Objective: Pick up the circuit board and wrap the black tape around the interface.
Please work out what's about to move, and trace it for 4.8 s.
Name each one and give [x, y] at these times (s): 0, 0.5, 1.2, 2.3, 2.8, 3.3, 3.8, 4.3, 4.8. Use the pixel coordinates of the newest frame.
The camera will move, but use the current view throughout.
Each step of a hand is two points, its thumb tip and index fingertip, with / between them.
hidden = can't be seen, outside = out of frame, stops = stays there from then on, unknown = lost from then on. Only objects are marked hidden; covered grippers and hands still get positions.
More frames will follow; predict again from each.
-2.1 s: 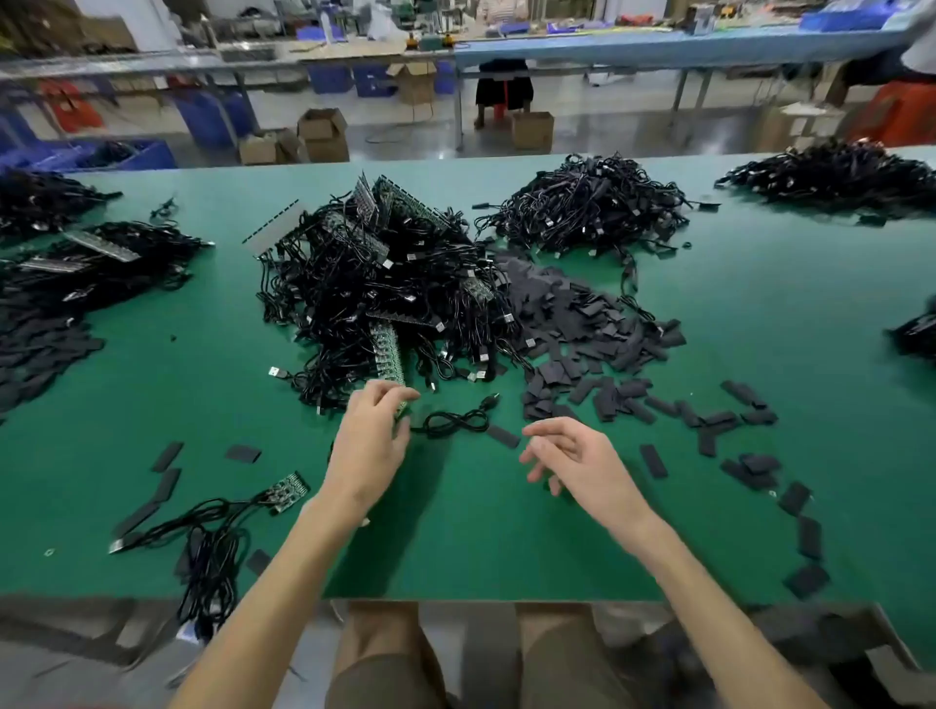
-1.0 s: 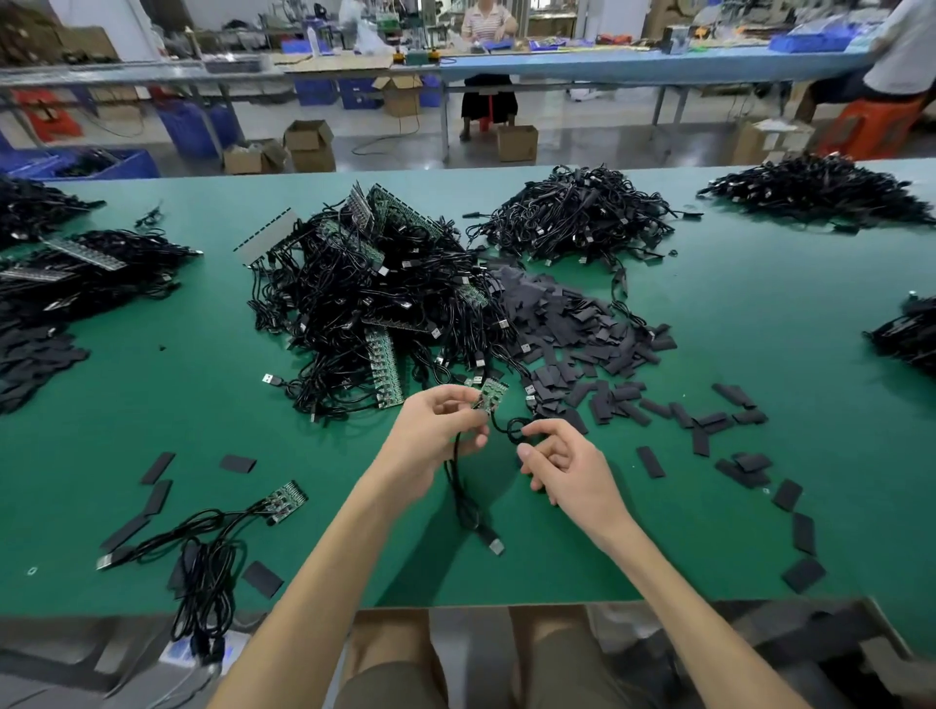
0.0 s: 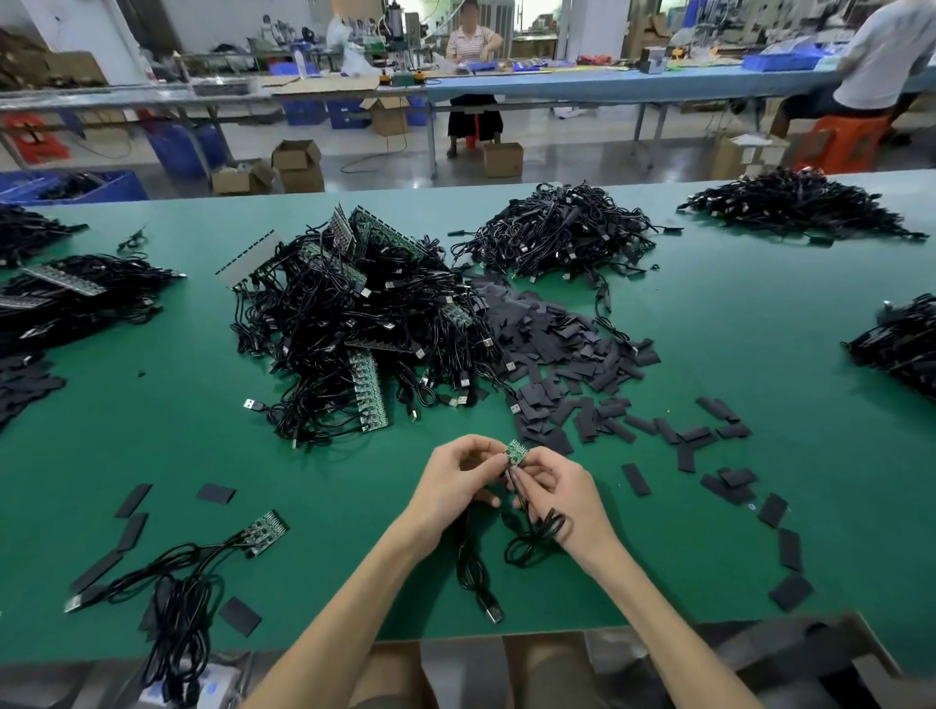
black USB cable with small circuit board: [534, 532] [534, 545] [535, 571] [545, 531] [546, 512] [544, 514] [543, 547] stops
black USB cable with small circuit board: [469, 560] [463, 570] [463, 591] [457, 535] [410, 496] stops
left hand: [505, 460]/[506, 458] [500, 462]/[495, 459] [501, 478]/[503, 474] [448, 437]/[449, 434] [498, 462]/[509, 438] [498, 470]/[501, 470] [503, 467]/[504, 463] [508, 477]/[518, 453] [511, 480]/[510, 442]
right hand: [509, 471]/[510, 477] [511, 472]/[505, 468] [509, 482]/[516, 492] [553, 445]/[541, 454] [562, 440]/[551, 450] [556, 443]/[539, 454] [509, 468]/[512, 471] [519, 459]/[519, 468] [511, 465]/[522, 484]

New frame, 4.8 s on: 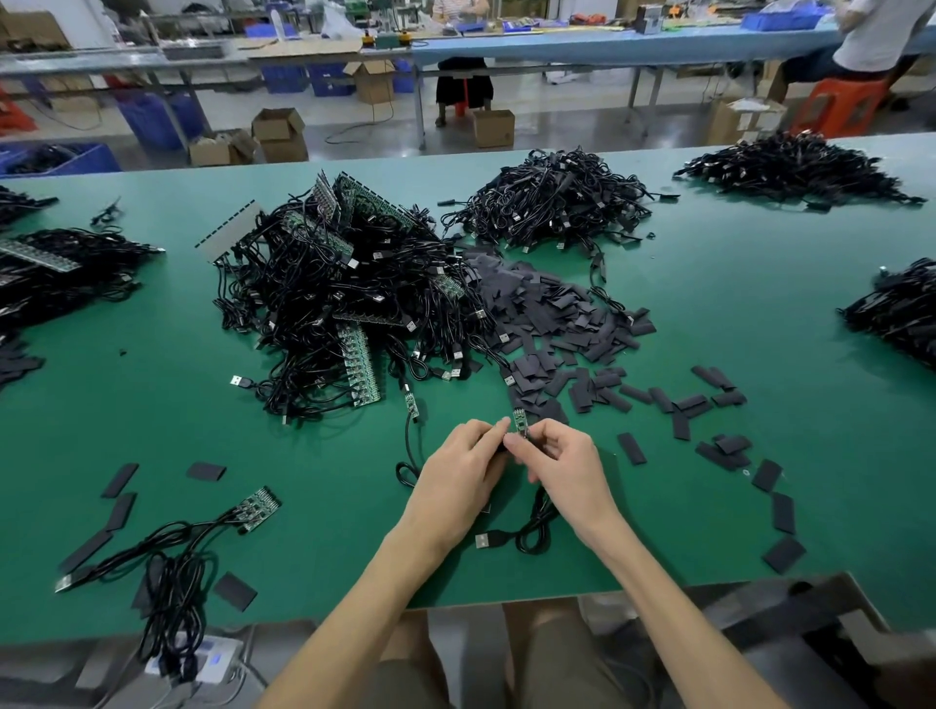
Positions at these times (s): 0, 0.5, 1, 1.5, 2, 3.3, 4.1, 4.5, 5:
black USB cable with small circuit board: [537, 520] [542, 521] [550, 531] [550, 533] [552, 535] [554, 535] [553, 535] [546, 525] [553, 520]
flat black tape sleeve: [502, 441] [485, 426] [489, 426] [487, 431] [489, 437] [499, 442] [503, 446] [493, 441] [489, 438]
left hand: [506, 451]/[505, 414] [484, 434]/[486, 434] [466, 452]/[488, 418] [460, 449]/[486, 426] [458, 445]/[493, 430] [475, 451]/[503, 429] [485, 453]/[509, 444] [477, 433]/[483, 447] [492, 447]/[501, 428]
right hand: [506, 436]/[517, 455] [534, 415]/[509, 444] [519, 423]/[519, 469] [512, 427]/[517, 473] [511, 429]/[518, 473] [511, 429]/[514, 457] [512, 426]/[514, 466] [503, 447]/[502, 438] [513, 444]/[513, 444]

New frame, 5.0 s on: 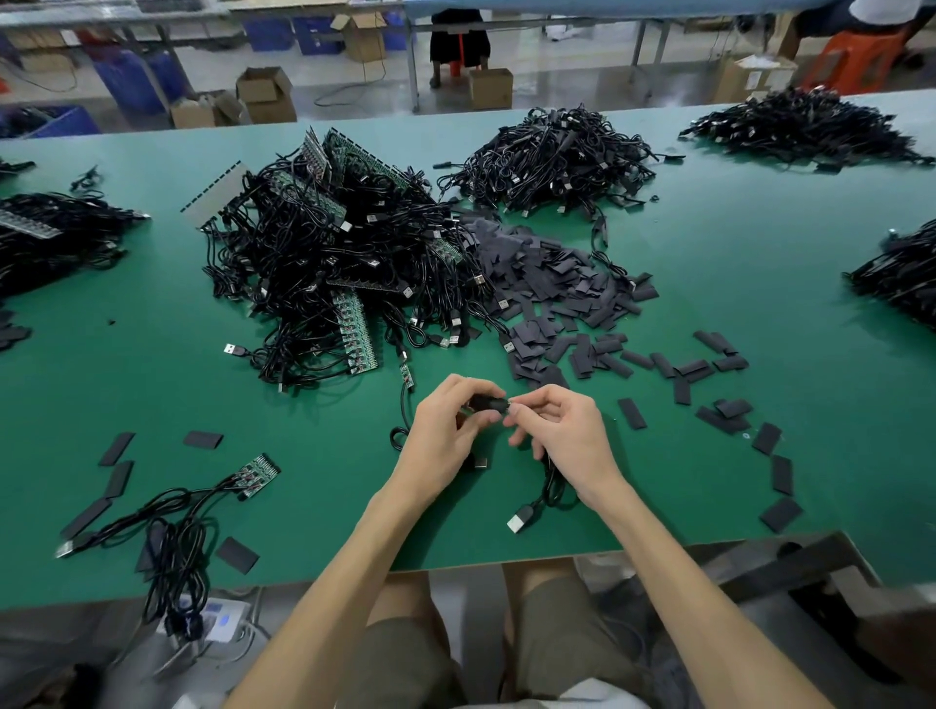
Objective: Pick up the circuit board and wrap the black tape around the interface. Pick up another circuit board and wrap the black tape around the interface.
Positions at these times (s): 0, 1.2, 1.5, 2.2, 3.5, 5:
black USB cable with small circuit board: [553, 484] [550, 480] [553, 484] [549, 482] [560, 440] [630, 388]
black USB cable with small circuit board: [399, 436] [399, 436] [399, 436] [399, 436] [399, 436] [426, 479]
flat black tape sleeve: [488, 403] [491, 406] [493, 410] [499, 402] [555, 376] hidden
left hand: [492, 413]/[501, 393] [492, 414]/[496, 396] [496, 417]/[499, 404] [485, 404]/[483, 394] [459, 377]/[464, 371] [434, 393]/[451, 388]
right hand: [513, 410]/[513, 410] [517, 409]/[519, 407] [515, 411]/[519, 411] [519, 408]/[523, 405] [556, 382]/[548, 370] [531, 392]/[554, 366]

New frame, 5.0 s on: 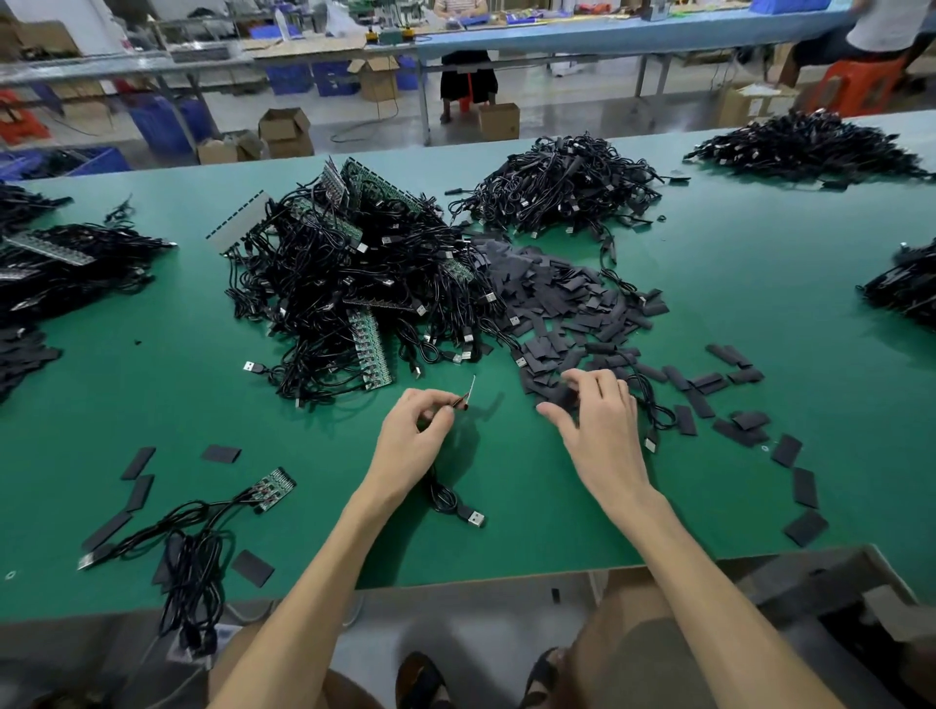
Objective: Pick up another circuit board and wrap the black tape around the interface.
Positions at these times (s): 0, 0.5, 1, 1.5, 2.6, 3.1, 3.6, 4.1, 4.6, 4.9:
black USB cable with small circuit board: [440, 491] [441, 497] [436, 511] stops
flat black tape sleeve: [567, 395] [557, 402] [559, 470] hidden [531, 409] [522, 418] [513, 420] stops
left hand: [448, 407]/[464, 401] [486, 396]/[482, 424] [480, 404]/[488, 429] [468, 397]/[477, 425] [476, 405]/[490, 411] [472, 404]/[483, 422] [467, 405]/[477, 427] stops
right hand: [544, 405]/[566, 380] [543, 407]/[547, 402] [527, 421]/[536, 419] [523, 450]/[521, 434] [515, 415]/[513, 403] [509, 420]/[505, 408] [501, 430]/[498, 411] [501, 431]/[497, 413] [501, 431]/[498, 413] [496, 439]/[493, 417]

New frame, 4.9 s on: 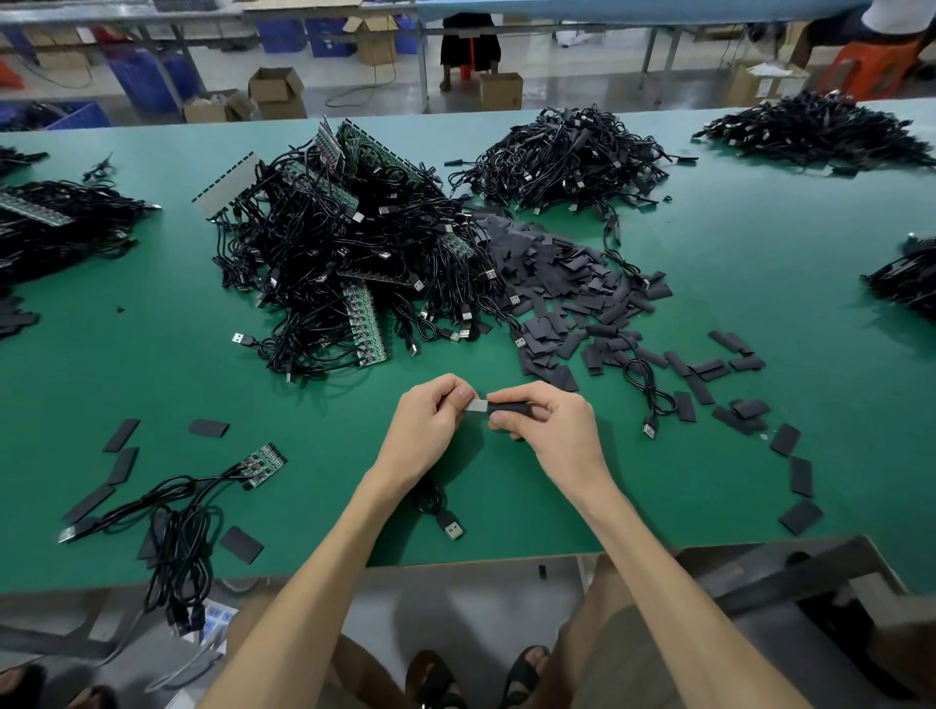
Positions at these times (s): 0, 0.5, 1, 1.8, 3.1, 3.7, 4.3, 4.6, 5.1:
left hand: [465, 387]/[470, 410] [469, 387]/[470, 412] [468, 385]/[469, 411] [481, 393]/[482, 412] [481, 408]/[481, 410] [482, 412]/[476, 417] [487, 411]/[486, 414] [485, 411]/[485, 414] [480, 400]/[481, 406]
right hand: [493, 420]/[491, 398] [495, 417]/[494, 396] [493, 421]/[491, 397] [487, 420]/[487, 398] [488, 412]/[498, 395] [493, 412]/[507, 403] [502, 395]/[512, 396] stops

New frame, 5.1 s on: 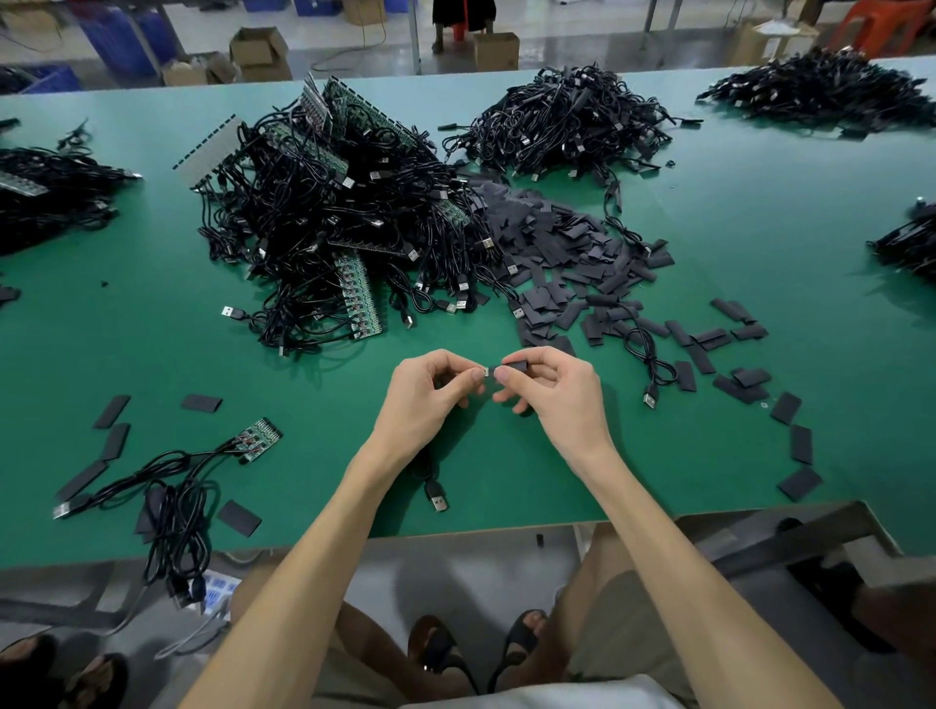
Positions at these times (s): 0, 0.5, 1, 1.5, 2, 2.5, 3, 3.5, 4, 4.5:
right hand: [497, 372]/[505, 367] [505, 364]/[505, 372] [496, 382]/[492, 369] [493, 387]/[489, 373] [493, 387]/[489, 375] [494, 385]/[487, 380] [490, 387]/[486, 380] [485, 394]/[482, 376] [489, 386]/[498, 373] [488, 385]/[498, 374]

